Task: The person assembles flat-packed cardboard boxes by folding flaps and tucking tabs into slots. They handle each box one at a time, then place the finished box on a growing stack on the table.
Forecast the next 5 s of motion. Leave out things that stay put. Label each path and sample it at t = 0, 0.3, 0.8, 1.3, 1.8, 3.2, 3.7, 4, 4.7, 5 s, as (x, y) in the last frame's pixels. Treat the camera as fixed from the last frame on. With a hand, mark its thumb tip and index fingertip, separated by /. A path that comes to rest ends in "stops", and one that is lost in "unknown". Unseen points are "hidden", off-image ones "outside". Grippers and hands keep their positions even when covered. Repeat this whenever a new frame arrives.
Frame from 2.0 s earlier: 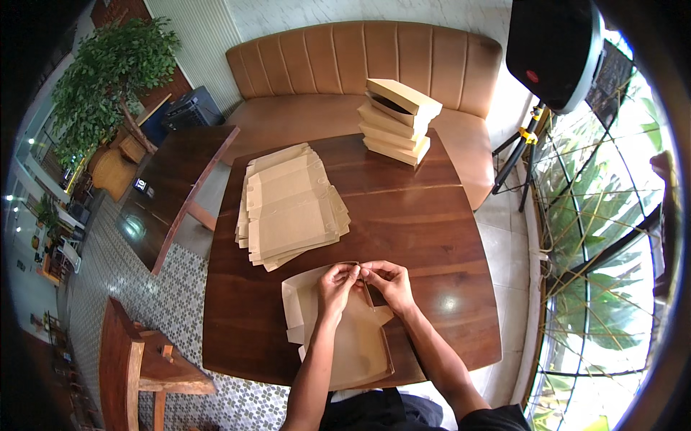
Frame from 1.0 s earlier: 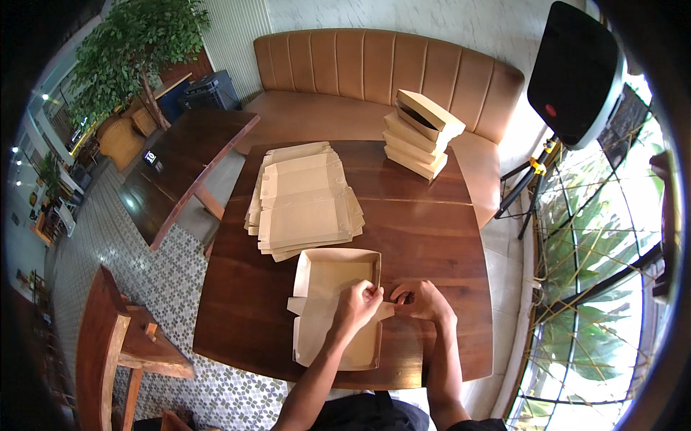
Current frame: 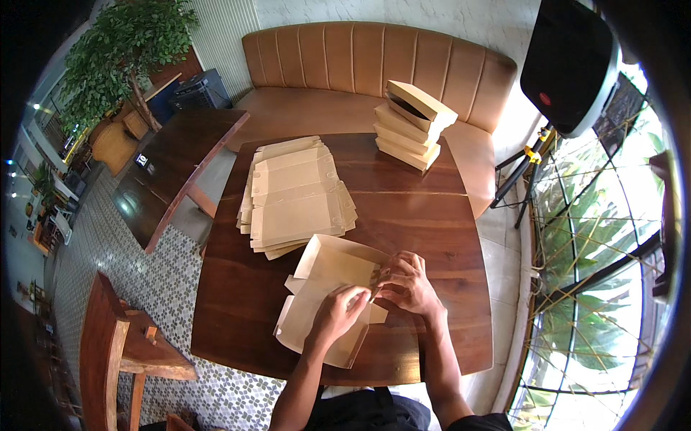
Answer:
brown cardboard box: (333, 300) (332, 298) (331, 295) (323, 304) (327, 303) (336, 296) (333, 291) (350, 301) (354, 278) (353, 278)
left hand: (368, 296)/(366, 293) (387, 320)/(371, 305) (364, 308)/(361, 308) (357, 304)/(356, 301) (360, 301)/(363, 301) (312, 324)/(280, 307) (281, 314)/(260, 290) (305, 265)/(305, 234) (307, 297)/(295, 278) (309, 295)/(306, 279)
right hand: (381, 297)/(379, 283) (384, 294)/(382, 284) (387, 284)/(383, 280) (371, 300)/(373, 286) (376, 301)/(384, 295) (379, 308)/(394, 279) (393, 306)/(406, 283) (399, 278)/(410, 251) (402, 260)/(401, 250) (398, 269)/(400, 253)

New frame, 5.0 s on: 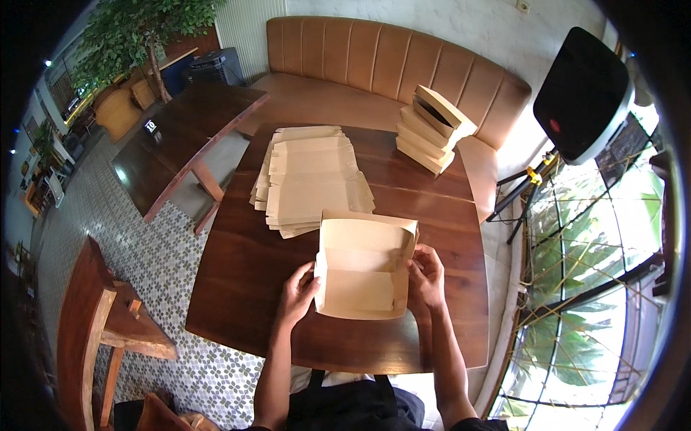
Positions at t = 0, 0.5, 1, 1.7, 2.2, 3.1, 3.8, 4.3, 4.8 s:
brown cardboard box: (365, 266) (364, 273) (367, 274) (366, 276) (369, 281) (376, 281) (366, 267) (363, 273) (366, 278)
left hand: (320, 279)/(317, 263) (321, 281)/(322, 265) (319, 277)/(315, 266) (317, 277)/(315, 269) (317, 276)/(322, 267) (326, 273)/(322, 264) (320, 282)/(320, 275) (311, 283)/(311, 276) (313, 284)/(310, 277)
right hand: (408, 261)/(412, 247) (376, 264)/(373, 251) (339, 262)/(334, 258) (409, 243)/(401, 229) (411, 260)/(411, 239) (342, 278)/(332, 272) (327, 249)/(342, 284) (333, 261)/(337, 265) (328, 277)/(330, 282)

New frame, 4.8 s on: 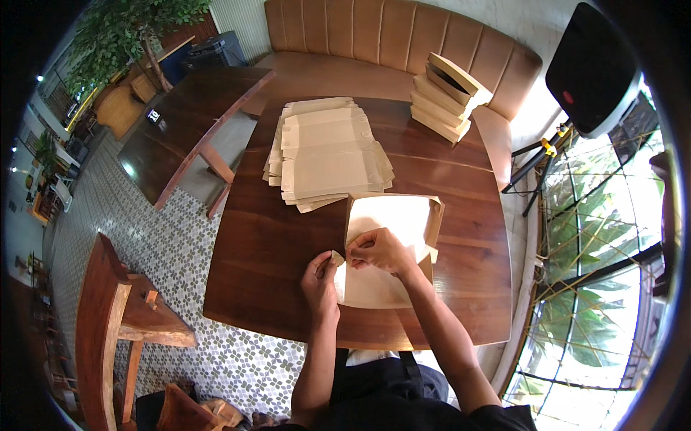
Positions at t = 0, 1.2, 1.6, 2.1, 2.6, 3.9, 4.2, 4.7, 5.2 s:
brown cardboard box: (389, 251) (394, 251) (393, 251) (386, 248) (392, 251) (363, 230) (360, 256) (347, 244) (346, 250)
left hand: (334, 260)/(330, 252) (345, 262)/(332, 257) (343, 262)/(331, 257) (341, 266)/(325, 261) (339, 266)/(330, 257) (388, 281)/(369, 291) (400, 259)/(398, 248) (391, 223)/(390, 223) (389, 230)/(390, 228)
right hand: (349, 251)/(351, 256) (352, 259)/(351, 261) (350, 260)/(352, 260) (350, 267)/(348, 262) (348, 267)/(349, 267) (417, 234)/(413, 235) (409, 248)/(408, 239) (410, 252)/(410, 247) (406, 250)/(405, 245)

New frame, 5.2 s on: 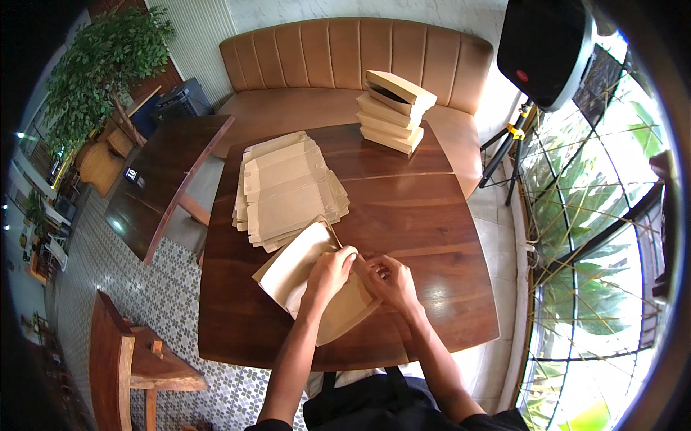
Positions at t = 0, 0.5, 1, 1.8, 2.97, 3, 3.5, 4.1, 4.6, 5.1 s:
brown cardboard box: (315, 280) (312, 279) (316, 283) (314, 282) (310, 296) (310, 295) (306, 297) (313, 293) (327, 273) (330, 270)
left hand: (353, 254)/(353, 252) (345, 255)/(350, 253) (352, 267)/(360, 258) (344, 258)/(350, 275) (349, 279)/(349, 274) (349, 278)/(349, 274) (345, 271)/(349, 273) (351, 283)/(353, 279) (285, 278)/(275, 267) (293, 280)/(283, 269)
right hand: (372, 270)/(372, 266) (372, 260)/(374, 261) (364, 263)/(362, 268) (361, 265)/(363, 265) (358, 267)/(356, 272) (358, 267)/(356, 272) (354, 269)/(357, 271) (357, 271)/(360, 264) (369, 263)/(372, 255) (371, 252)/(376, 243)

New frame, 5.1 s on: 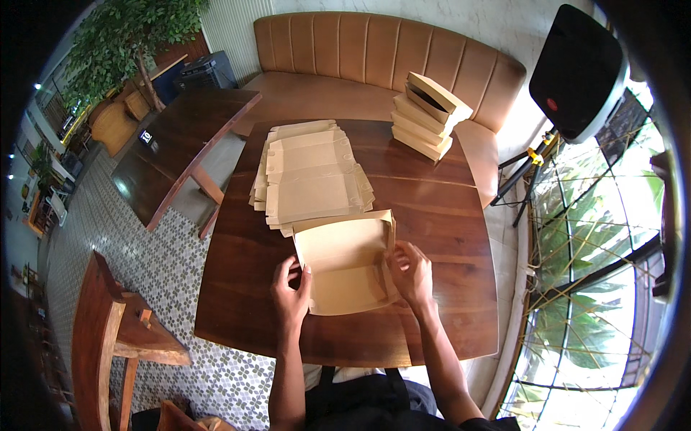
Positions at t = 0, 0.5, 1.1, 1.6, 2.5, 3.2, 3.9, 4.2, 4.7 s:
brown cardboard box: (347, 264) (349, 262) (373, 313) (380, 291) (373, 295) (373, 294) (372, 294) (372, 293) (364, 290)
left hand: (307, 268)/(297, 256) (364, 222)/(373, 200) (331, 273)/(330, 266) (333, 263)/(329, 251) (337, 266)/(336, 259) (337, 262)/(338, 258) (337, 260)/(334, 258) (338, 258)/(338, 253) (323, 246)/(309, 225)
right hand: (391, 251)/(396, 244) (392, 229)/(396, 218) (376, 261)/(362, 242) (433, 269)/(431, 251) (419, 283)/(415, 261) (417, 281)/(415, 259) (414, 281)/(413, 261) (416, 280)/(413, 262) (415, 276)/(422, 260)

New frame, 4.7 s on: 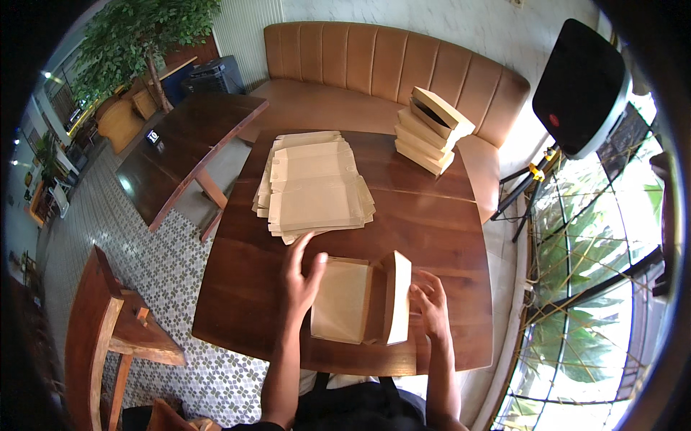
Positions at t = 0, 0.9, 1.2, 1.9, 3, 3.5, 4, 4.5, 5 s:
brown cardboard box: (362, 300) (359, 275) (359, 264) (357, 269) (365, 282) (358, 280) (358, 276) (358, 274) (358, 269)
left hand: (323, 255)/(310, 234) (330, 246)/(325, 227) (319, 271)/(310, 255) (318, 260)/(315, 253) (308, 282)/(316, 279) (321, 295)/(314, 285) (319, 296)/(320, 291) (322, 298)/(320, 293) (327, 296)/(326, 290)
right hand: (412, 288)/(419, 273) (395, 269)/(392, 258) (400, 267)/(395, 255) (399, 274)/(397, 256) (417, 273)/(409, 263) (399, 286)/(401, 272) (401, 285)/(400, 281) (399, 290)/(399, 285) (403, 280)/(401, 272)

